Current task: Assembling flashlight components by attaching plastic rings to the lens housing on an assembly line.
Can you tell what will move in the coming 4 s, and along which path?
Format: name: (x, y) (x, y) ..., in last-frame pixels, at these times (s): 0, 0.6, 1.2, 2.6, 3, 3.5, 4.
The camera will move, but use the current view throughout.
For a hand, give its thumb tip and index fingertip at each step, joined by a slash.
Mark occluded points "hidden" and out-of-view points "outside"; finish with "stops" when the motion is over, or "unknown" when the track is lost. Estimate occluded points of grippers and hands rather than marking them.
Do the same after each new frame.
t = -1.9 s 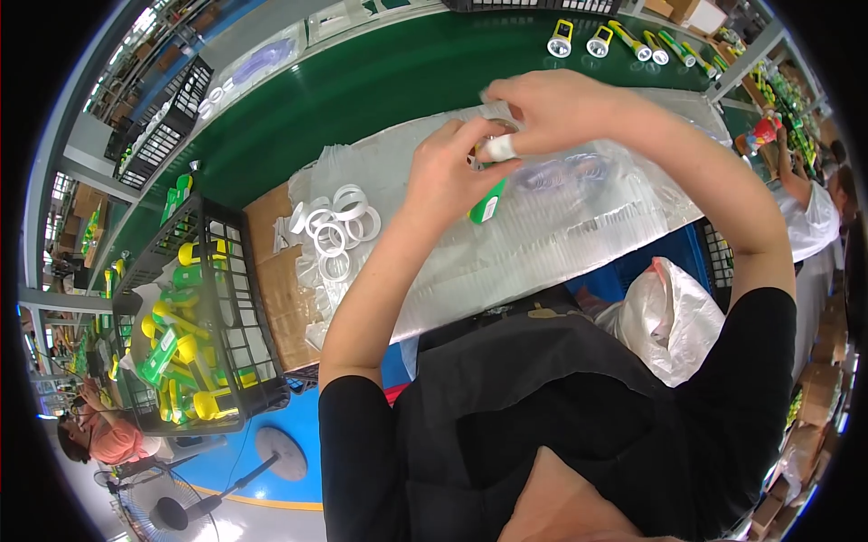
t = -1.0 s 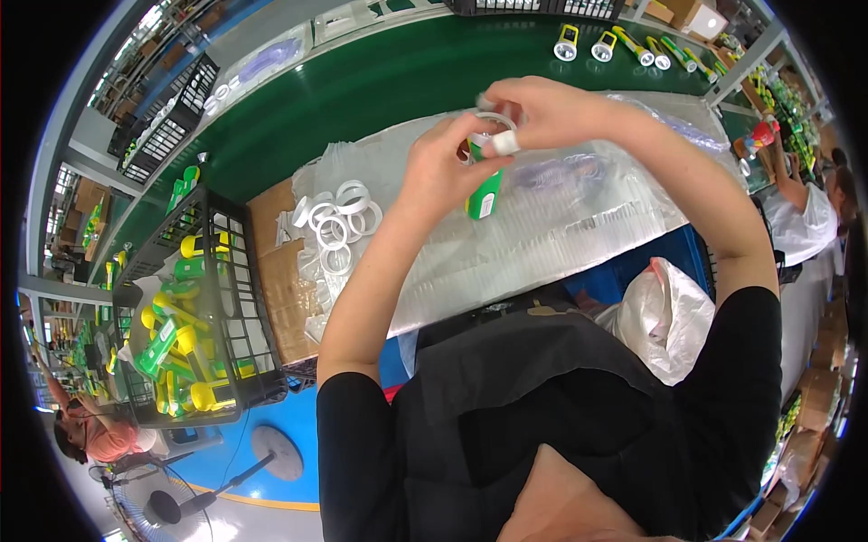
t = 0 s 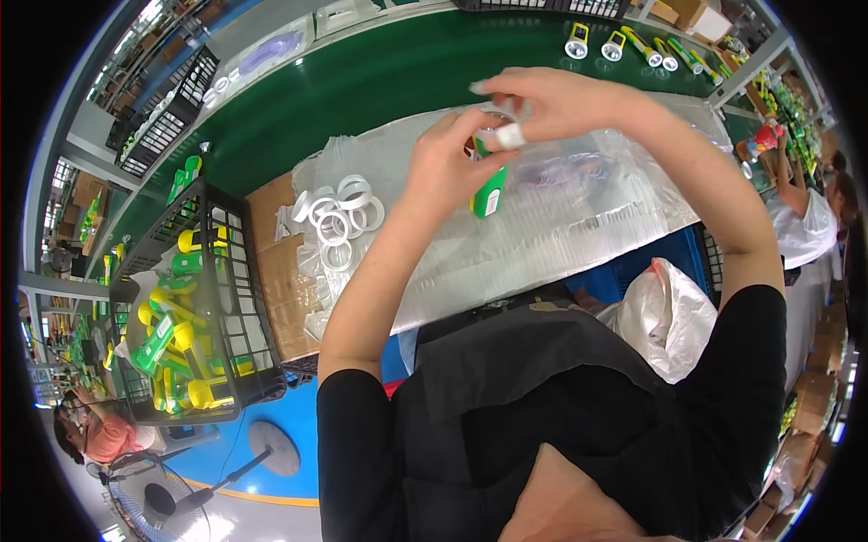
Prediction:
green and yellow flashlight: (490, 184) (500, 156) (462, 60) (557, 40) stops
green and yellow flashlight: hidden hidden hidden (207, 180) (537, 153) (552, 248) (558, 245)
green and yellow flashlight: hidden hidden hidden (184, 182) (450, 121) (445, 138) (445, 138)
white plastic ring: (498, 126) (542, 112) (511, 49) (571, 53) stops
left hand: (512, 154)/(498, 127) (522, 175)/(488, 88) (286, 113)/(251, 93) (229, 193)/(183, 168) (461, 152)/(455, 117) (516, 130)/(549, 153) (564, 198)/(571, 178)
right hand: (493, 139)/(522, 109) (542, 118)/(520, 91) (507, 43)/(500, 43) (388, 127)/(367, 126) (536, 121)/(525, 117) (553, 231)/(509, 226) (553, 201)/(534, 190)

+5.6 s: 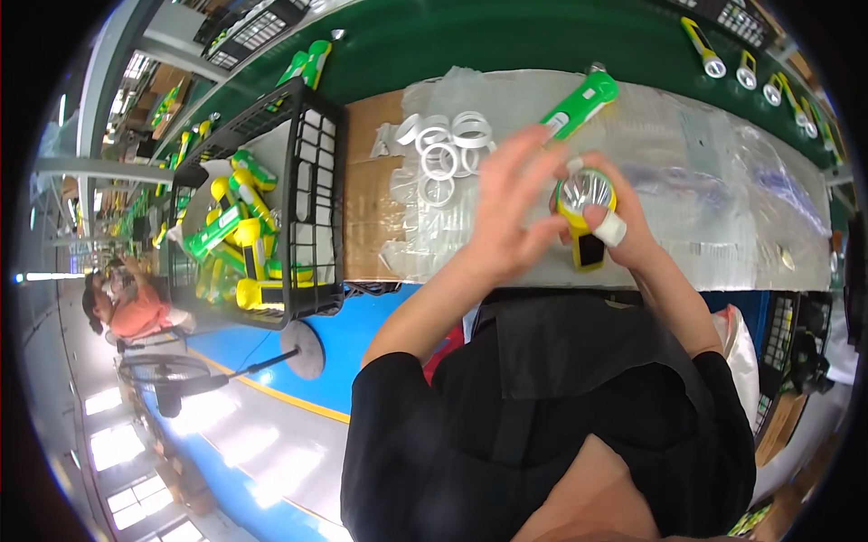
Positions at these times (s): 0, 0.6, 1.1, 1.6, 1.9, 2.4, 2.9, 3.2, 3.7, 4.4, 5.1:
green and yellow flashlight: (586, 221) (600, 172) (617, 182) (631, 189) (634, 192) (632, 192) (631, 200) (631, 196) (649, 185) (716, 53) (716, 53)
green and yellow flashlight: (575, 108) (575, 108) (575, 108) (575, 108) (575, 108) (575, 108) (575, 108) (575, 108) (575, 108) (596, 112) (633, 266)
white plastic ring: hidden hidden (597, 141) (625, 149) (650, 154) (651, 158) (657, 161) (656, 157) (689, 184) (725, 71) (725, 71)
left hand: (559, 207)/(560, 163) (440, 201)/(433, 166) (592, 188)/(587, 154) (609, 195)/(616, 151) (636, 193)/(639, 155) (639, 194)/(641, 161) (644, 188)/(647, 156) (636, 179)/(641, 148) (650, 235)/(651, 186) (609, 123)/(589, 69) (609, 146)/(624, 144)
right hand: (579, 208)/(560, 171) (590, 153)/(574, 117) (580, 163)/(580, 122) (615, 187)/(628, 121) (661, 178)/(648, 143) (669, 173)/(653, 151) (637, 181)/(665, 147) (640, 176)/(662, 141) (661, 183)/(649, 143) (660, 79)/(666, 87) (630, 239)/(602, 209)

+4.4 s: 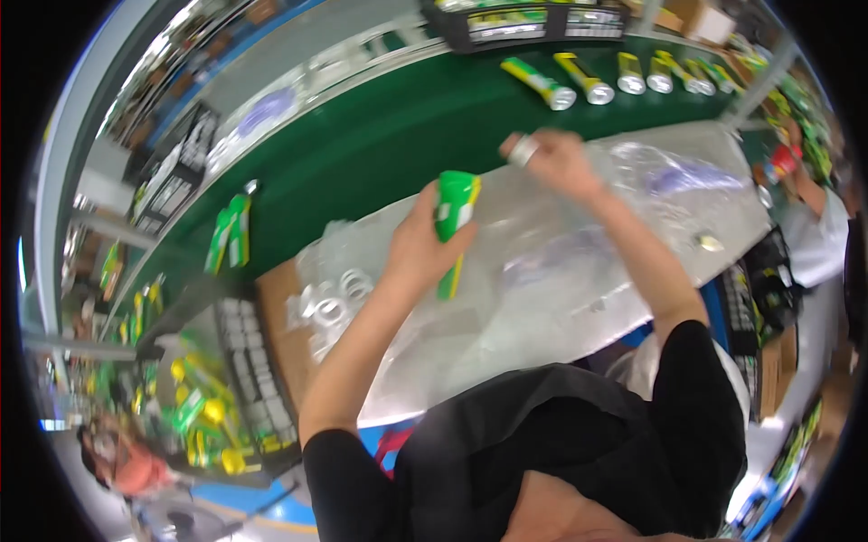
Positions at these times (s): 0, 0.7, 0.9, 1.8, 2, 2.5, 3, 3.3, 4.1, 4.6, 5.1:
green and yellow flashlight: (454, 230) (517, 377) (525, 387) (523, 379) (500, 385) (469, 320) (476, 318) (486, 335) (500, 324) (500, 329) (498, 317)
white plastic ring: hidden hidden hidden hidden hidden hidden (441, 304) (469, 312) (514, 290) (511, 291) (504, 276)
left hand: (472, 232)/(440, 183) (457, 285)/(481, 262) (522, 389)/(532, 313) (499, 348)/(514, 319) (475, 352)/(498, 326) (417, 313)/(418, 276) (459, 317)/(448, 289) (481, 329)/(477, 294) (526, 304)/(516, 280) (523, 291)/(513, 266) (519, 289)/(507, 262)
right hand: (516, 151)/(526, 151) (505, 356)/(481, 327) (493, 355)/(479, 325) (510, 349)/(486, 326) (480, 351)/(462, 332) (451, 296)/(439, 269) (452, 303)/(438, 269) (491, 311)/(477, 254) (540, 289)/(534, 265) (516, 314)/(529, 258) (507, 267)/(536, 236)

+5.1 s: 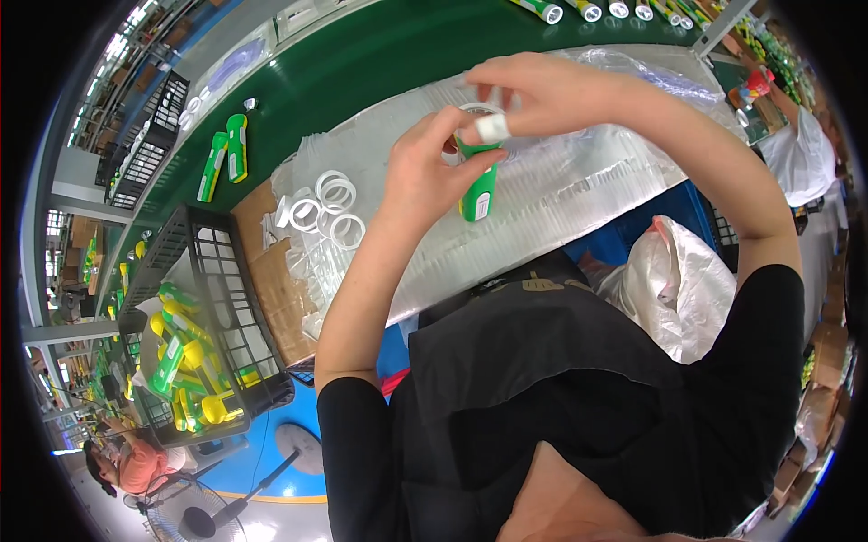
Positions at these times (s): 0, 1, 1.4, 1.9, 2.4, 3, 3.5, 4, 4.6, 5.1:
green and yellow flashlight: (479, 173) outside outside stops
green and yellow flashlight: (237, 146) (247, 132) (338, 86) (510, 218) (519, 231) (524, 211) (439, 216) (422, 175) (452, 173) (459, 178)
white plastic ring: (479, 119) outside (538, 6) stops
white plastic ring: hidden hidden hidden hidden hidden hidden hidden (372, 173) (448, 144) (464, 135)
left hand: (497, 154)/(482, 122) (268, 133)/(236, 123) (342, 103)/(317, 83) (440, 116)/(469, 113) (497, 187)/(518, 172) (478, 186)/(481, 147) (422, 207)/(406, 170) (403, 203)/(376, 179) (458, 190)/(450, 144) (482, 169)/(465, 135)
right hand: (482, 130)/(509, 103) outside (418, 53)/(415, 58) (499, 210)/(462, 190) (490, 195)/(472, 179) (507, 181)/(480, 172) (441, 195)/(420, 174) (415, 164)/(399, 141) (469, 163)/(452, 116) (490, 154)/(481, 124)

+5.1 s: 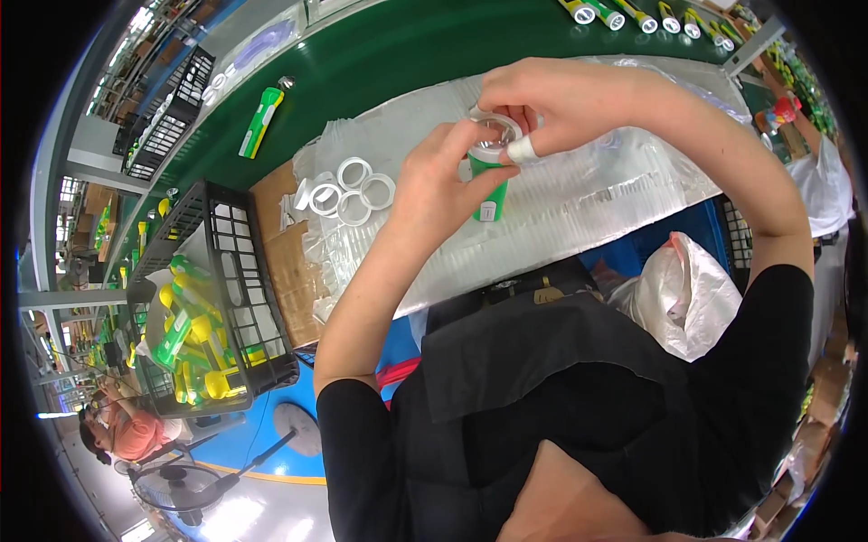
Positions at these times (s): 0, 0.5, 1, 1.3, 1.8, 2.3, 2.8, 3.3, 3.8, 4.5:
green and yellow flashlight: (490, 179) (487, 180) (492, 187) (493, 190) (495, 180) (459, 68) outside outside stops
green and yellow flashlight: (260, 122) (260, 122) (260, 122) (260, 122) (260, 122) (260, 122) (287, 92) (509, 117) (535, 238) (563, 211)
white plastic ring: (495, 135) (497, 125) (497, 127) (492, 124) (502, 121) (493, 59) (532, 33) (572, 10) stops
left hand: (509, 171)/(495, 135) (510, 162)/(500, 131) (511, 161)/(497, 129) (512, 158)/(499, 128) (514, 163)/(497, 114) (478, 103)/(462, 60) (303, 108)/(280, 94) (471, 121)/(460, 96) (534, 210)/(539, 170) (511, 171)/(506, 130)
right hand: (518, 156)/(512, 126) (497, 161)/(519, 120) (497, 153)/(512, 113) (491, 144)/(512, 107) (493, 139)/(503, 105) (481, 58)/(478, 51) (544, 10)/outside (492, 111)/(483, 109) (507, 217)/(487, 190) (564, 175)/(529, 167)

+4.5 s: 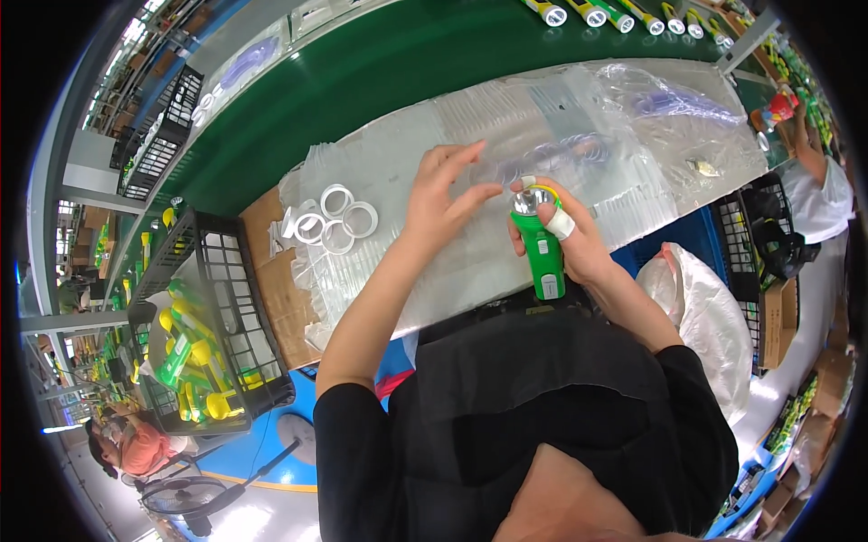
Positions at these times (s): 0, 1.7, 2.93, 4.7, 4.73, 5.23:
green and yellow flashlight: (540, 245) (462, 195) (518, 180) (489, 18) stops
green and yellow flashlight: hidden hidden hidden (343, 178) (379, 168) (538, 223)
green and yellow flashlight: hidden hidden hidden (286, 145) (320, 138) (417, 146)
white plastic ring: hidden (435, 163) (536, 139) (512, 30) stops
left hand: (494, 192)/(488, 150) (449, 199)/(439, 162) (523, 240)/(510, 164) (313, 170)/(280, 144) (351, 162)/(323, 131) (485, 147)/(479, 111)
right hand: (544, 201)/(511, 189) (452, 181)/(442, 133) (529, 164)/(507, 102) (342, 172)/(334, 135) (357, 154)/(354, 121) (526, 208)/(489, 187)

